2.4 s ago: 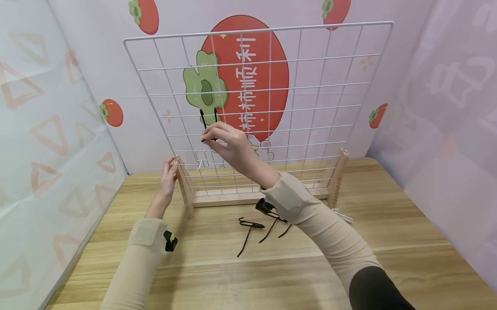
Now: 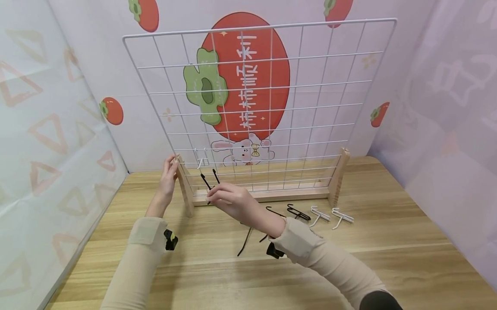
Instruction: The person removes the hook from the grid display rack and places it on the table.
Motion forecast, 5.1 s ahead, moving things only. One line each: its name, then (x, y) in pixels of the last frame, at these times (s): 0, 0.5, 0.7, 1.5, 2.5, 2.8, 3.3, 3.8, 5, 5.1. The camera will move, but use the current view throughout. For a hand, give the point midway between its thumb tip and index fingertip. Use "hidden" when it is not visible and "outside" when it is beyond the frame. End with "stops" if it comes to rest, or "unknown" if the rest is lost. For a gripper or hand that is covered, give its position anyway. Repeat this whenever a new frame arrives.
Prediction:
black metal display hook: (212, 185) (216, 191) (218, 192) (224, 200) (228, 206) (229, 208) (228, 211) (228, 214) (228, 218) (228, 219)
right hand: (209, 205) (211, 210) (213, 210) (220, 215) (224, 218) (225, 218) (224, 220) (223, 224) (225, 233) (225, 234)

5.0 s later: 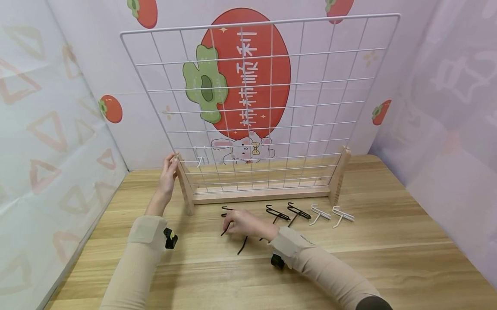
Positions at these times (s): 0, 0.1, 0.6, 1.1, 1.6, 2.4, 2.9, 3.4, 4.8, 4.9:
right hand: (225, 232) (225, 233) (222, 231) (222, 222) (220, 212) (209, 188) (204, 178) (201, 172) (197, 169) (197, 169)

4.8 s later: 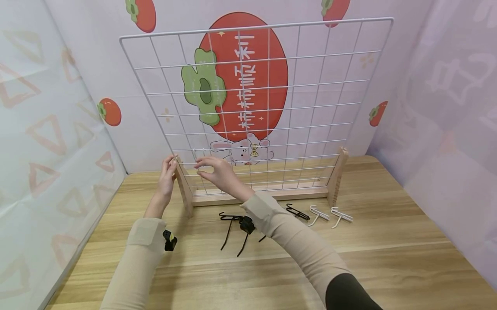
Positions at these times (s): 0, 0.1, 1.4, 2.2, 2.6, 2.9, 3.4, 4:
white metal display hook: (200, 158) (200, 158) (200, 156) (199, 154) (201, 158) (203, 161) (208, 169) (221, 182)
right hand: (195, 171) (196, 170) (195, 168) (196, 167) (198, 170) (201, 173) (206, 181) (221, 194)

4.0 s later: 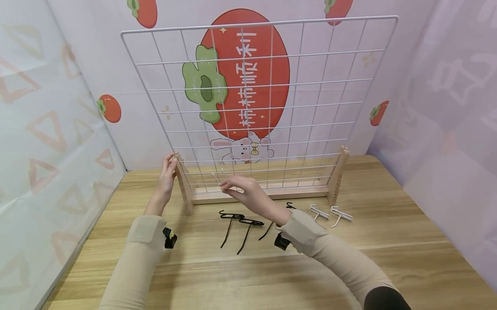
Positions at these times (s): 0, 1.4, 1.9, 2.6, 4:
white metal display hook: (222, 180) (252, 204) (255, 207) (259, 210) (264, 216)
right hand: (222, 192) (253, 215) (257, 218) (261, 221) (264, 228)

